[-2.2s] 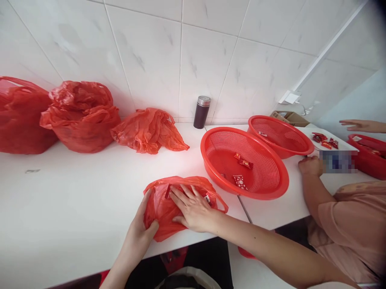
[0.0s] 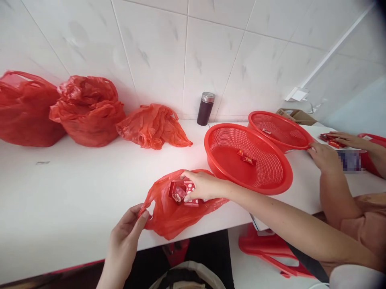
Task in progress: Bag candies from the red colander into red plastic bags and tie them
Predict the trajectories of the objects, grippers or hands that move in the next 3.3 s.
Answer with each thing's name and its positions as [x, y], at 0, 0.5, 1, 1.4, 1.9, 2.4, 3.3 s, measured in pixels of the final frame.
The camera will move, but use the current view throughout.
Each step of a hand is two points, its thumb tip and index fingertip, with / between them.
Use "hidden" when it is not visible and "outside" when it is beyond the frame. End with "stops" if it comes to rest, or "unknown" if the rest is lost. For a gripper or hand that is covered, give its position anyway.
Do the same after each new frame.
red plastic bag: [175, 207] [179, 203] [179, 204] [178, 205] [175, 208] [169, 213] [163, 165]
red and gold candy: [247, 158] [247, 158] [244, 155] [249, 159] [165, 204] [165, 204] hidden
left hand: [149, 209]/[149, 206] [141, 208]/[146, 201] [141, 211]/[144, 204] [142, 213]/[145, 205] [141, 214]/[145, 204] [118, 205]/[113, 226] [97, 109]/[108, 121]
right hand: [186, 203]/[182, 182] [232, 155]/[230, 142] [239, 159]/[240, 157] [244, 159]/[241, 156] [189, 191]/[174, 183] [221, 210]/[216, 201] [210, 100]/[200, 95]

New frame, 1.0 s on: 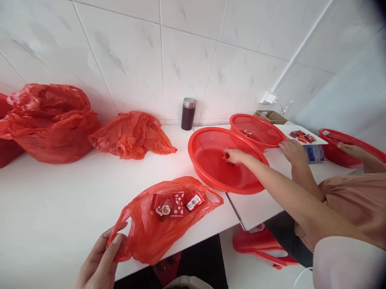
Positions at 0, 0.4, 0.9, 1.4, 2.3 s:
red plastic bag: [163, 218] [161, 221] [156, 225] [150, 232] [133, 183]
red and gold candy: [227, 157] [231, 161] [145, 223] [145, 223] hidden
left hand: [117, 234]/[122, 226] [118, 238]/[123, 227] [115, 239]/[122, 226] [83, 236]/[77, 262] [41, 128]/[65, 139]
right hand: [223, 162]/[224, 160] [228, 161]/[225, 159] [171, 203]/[155, 197] [207, 218]/[201, 209] [177, 112]/[166, 107]

